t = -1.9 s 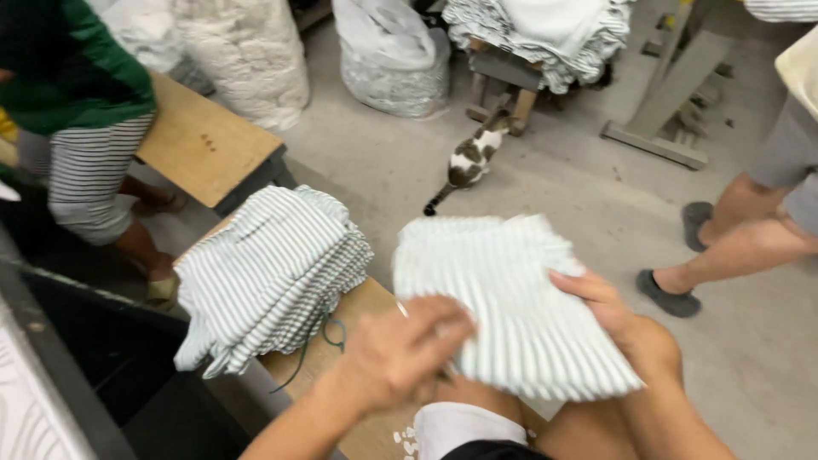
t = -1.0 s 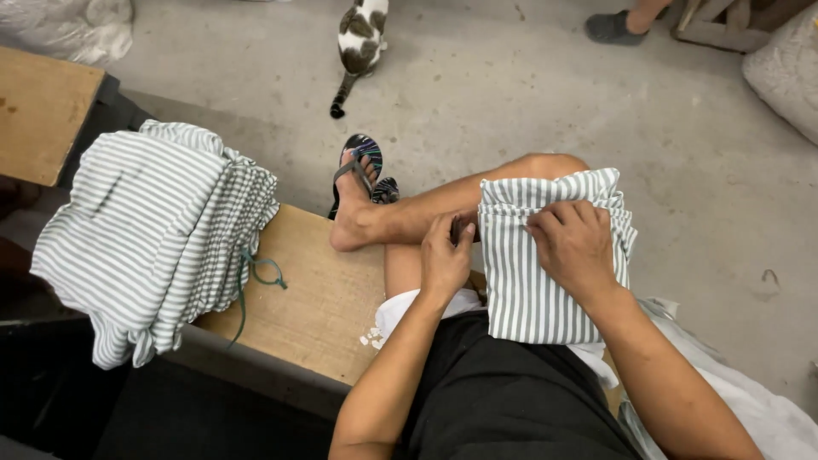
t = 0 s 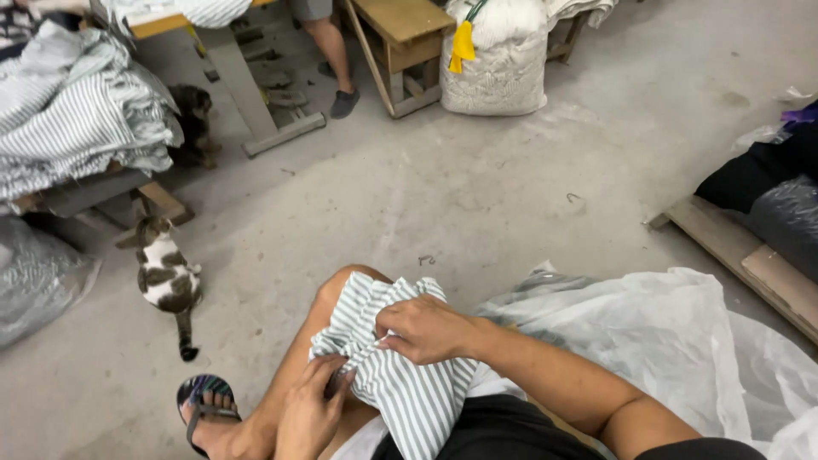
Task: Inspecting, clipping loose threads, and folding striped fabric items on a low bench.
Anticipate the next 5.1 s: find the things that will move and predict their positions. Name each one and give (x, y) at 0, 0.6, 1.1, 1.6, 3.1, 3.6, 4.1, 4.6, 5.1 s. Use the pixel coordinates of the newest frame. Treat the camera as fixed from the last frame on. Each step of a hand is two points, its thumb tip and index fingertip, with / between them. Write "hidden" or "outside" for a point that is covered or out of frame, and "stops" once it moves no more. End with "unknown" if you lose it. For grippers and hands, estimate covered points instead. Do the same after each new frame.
green and white striped garment: (396, 364) (408, 365) (399, 381) (390, 358) (385, 354) stops
small dark thread snips: (336, 381) (345, 366) (343, 365) (340, 365) (394, 365) (393, 360) stops
left hand: (351, 380)/(347, 364) (362, 363)/(349, 374) (342, 374)/(304, 366) (343, 356)/(323, 335) (402, 352)/(388, 349) (399, 351)/(386, 344) stops
right hand: (385, 348)/(386, 339) (385, 315)/(387, 315) (381, 319)/(381, 314) (388, 321)/(388, 318) (404, 324)/(398, 323) (402, 324)/(398, 324) (396, 327)/(396, 328) (389, 326)/(390, 331) (389, 328)/(390, 332)

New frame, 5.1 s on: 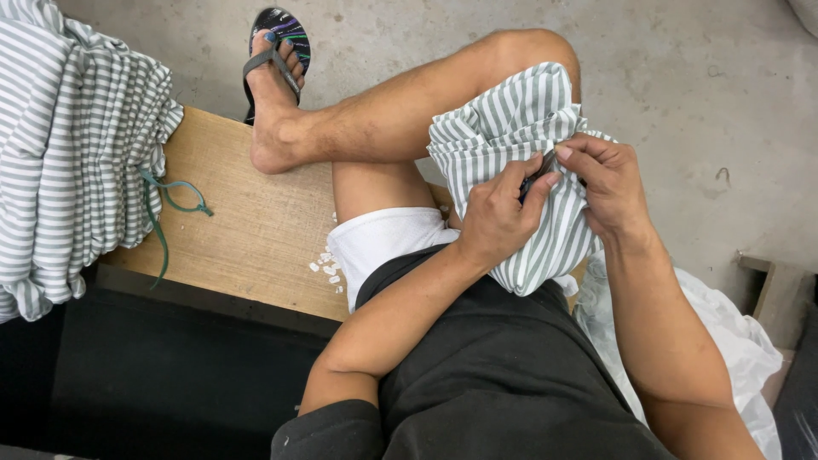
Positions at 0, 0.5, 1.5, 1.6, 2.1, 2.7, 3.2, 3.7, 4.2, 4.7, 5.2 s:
small dark thread snips: (536, 176) (529, 178) (524, 189) (523, 190) (529, 180) (529, 182) (527, 189) (529, 185) (531, 188) (521, 191) (523, 189)
right hand: (555, 148)/(549, 153) (556, 149)/(551, 154) (554, 164)/(548, 156) (554, 165)/(549, 157) (551, 161)/(546, 153) (553, 158)/(547, 152) (557, 146)/(548, 151) stops

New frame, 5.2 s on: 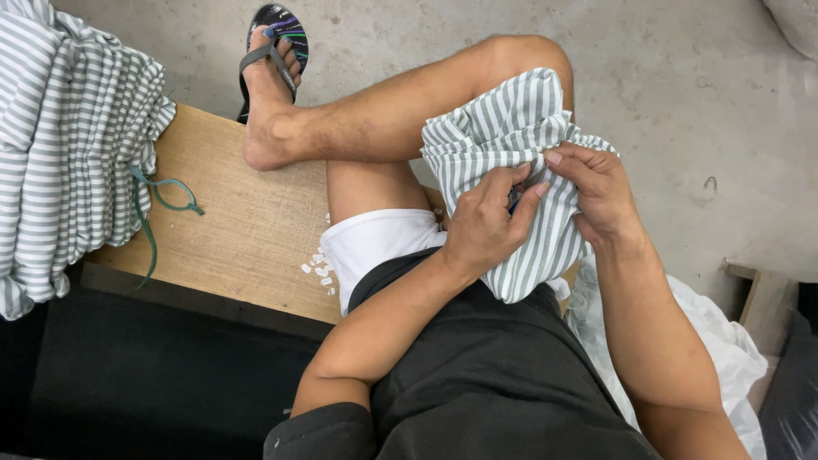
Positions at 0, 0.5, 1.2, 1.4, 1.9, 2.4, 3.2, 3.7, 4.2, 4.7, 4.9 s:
green and white striped garment: (516, 169) (529, 180) (526, 181) (527, 181) (532, 180) (532, 180) (534, 194) (536, 184) (535, 181) (508, 188) (507, 183)
small dark thread snips: (515, 194) (515, 176) (498, 174) (496, 177) (524, 200) (529, 178) (556, 161) (513, 159) (473, 158) (435, 156) (464, 168)
left hand: (541, 187)/(524, 178) (531, 166)/(530, 151) (503, 159)/(508, 157) (514, 163)/(517, 156) (522, 170)/(534, 170) (516, 165)/(530, 161) (550, 170)/(544, 140) (523, 175)/(535, 144) (512, 167)/(526, 133) (461, 162)/(466, 148) (484, 173)/(491, 147)
right hand: (546, 155)/(539, 158) (545, 158)/(533, 162) (548, 158)/(537, 165) (551, 158)/(537, 168) (545, 163)/(532, 169) (543, 160)/(538, 157) (545, 152)/(552, 159) (562, 133)/(561, 141) (590, 127)/(612, 122) (506, 169)/(498, 151) (535, 164)/(529, 159)

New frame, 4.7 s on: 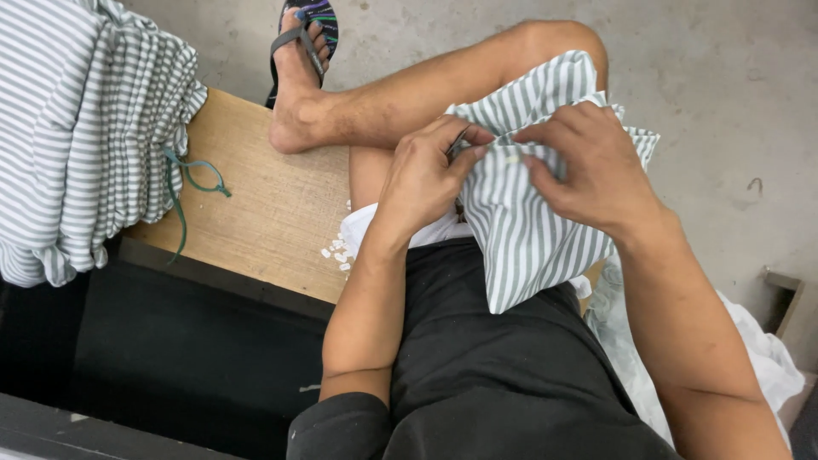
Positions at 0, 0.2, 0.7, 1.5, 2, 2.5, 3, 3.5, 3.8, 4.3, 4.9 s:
small dark thread snips: (456, 144) (486, 158) (497, 187) (496, 178) (498, 180) (502, 180) (498, 190) (494, 182) (489, 182) (477, 188) (484, 188)
left hand: (483, 151)/(489, 137) (506, 163)/(515, 136) (500, 175)/(502, 179) (504, 176)/(507, 163) (502, 180)/(508, 166) (502, 181)/(509, 169) (503, 188)/(503, 178) (508, 175)/(503, 186) (506, 175)/(504, 185) (507, 175)/(508, 191) (513, 179)/(510, 190)
right hand: (529, 159)/(523, 141) (560, 155)/(554, 150) (559, 177)/(572, 182) (532, 179)/(540, 169) (529, 177)/(535, 172) (534, 162)/(539, 170) (536, 159)/(537, 171) (526, 162)/(534, 173) (543, 152)/(544, 170) (523, 178)/(535, 174) (530, 166)/(531, 178)

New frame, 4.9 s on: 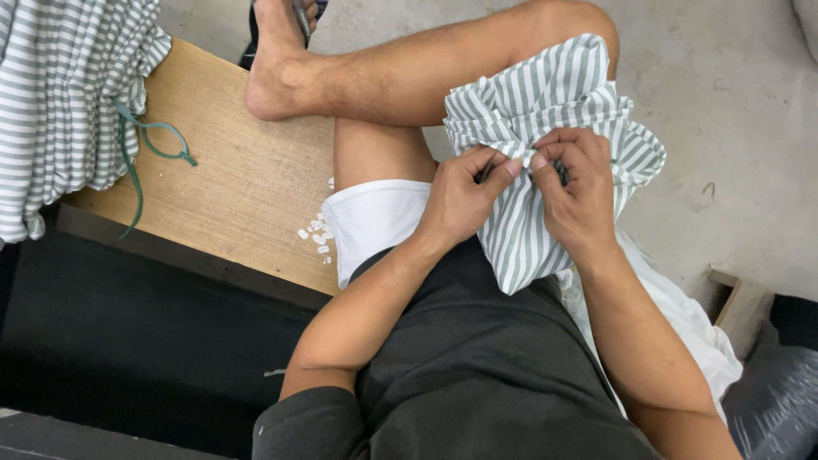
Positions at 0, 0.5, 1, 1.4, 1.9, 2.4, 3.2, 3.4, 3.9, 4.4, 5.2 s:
small dark thread snips: (484, 172) (495, 180) (494, 179) (496, 179) (497, 178) (488, 178) (479, 177) (478, 189) (486, 193) (479, 161) hidden
left hand: (517, 165)/(511, 177) (525, 168)/(524, 166) (524, 166)/(528, 168) (526, 163)/(523, 163) (518, 164)/(516, 167) (514, 164)/(507, 176) (509, 158)/(503, 175) (497, 163)/(500, 153) (489, 160)/(501, 167) (500, 146)/(494, 114) (541, 192)/(527, 147)
right hand: (535, 152)/(534, 165) (546, 152)/(541, 166) (541, 156)/(538, 169) (538, 152)/(540, 167) (559, 148)/(552, 162) (531, 175)/(542, 168) (550, 166)/(559, 165) (578, 160)/(579, 189) (565, 156)/(565, 163) (560, 150)/(545, 157) (552, 146)/(543, 155)

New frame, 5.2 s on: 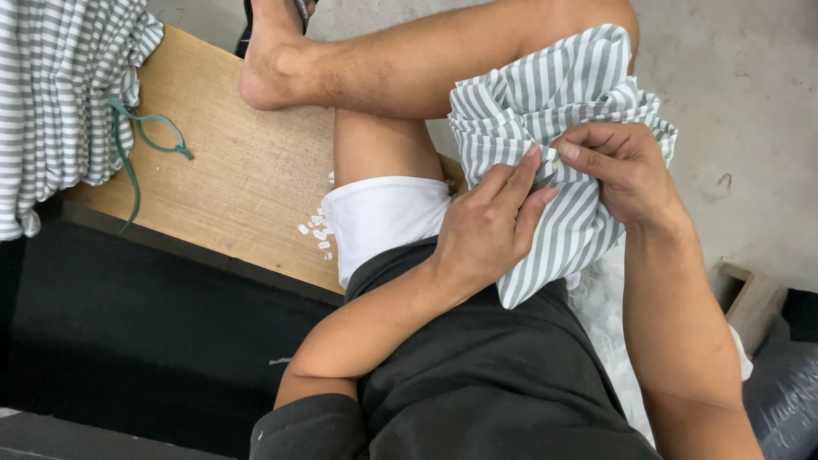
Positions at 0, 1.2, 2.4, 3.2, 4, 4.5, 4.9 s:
green and white striped garment: (552, 156) (551, 155) (553, 160) (554, 160) (570, 161) (597, 182) (579, 187)
small dark thread snips: hidden hidden (500, 160) hidden (501, 158) (492, 169) (472, 176)
left hand: (549, 197)/(536, 149) (548, 195)/(533, 148) (527, 146)/(523, 150) (527, 176)/(527, 153) (537, 160)/(524, 112) (502, 141)/(527, 138) (508, 159)/(507, 154)
right hand: (562, 146)/(553, 155) (560, 148)/(553, 158) (544, 140)/(535, 149) (550, 144)/(540, 152) (543, 157)/(533, 145) (547, 169)/(533, 155) (536, 165)/(530, 169)

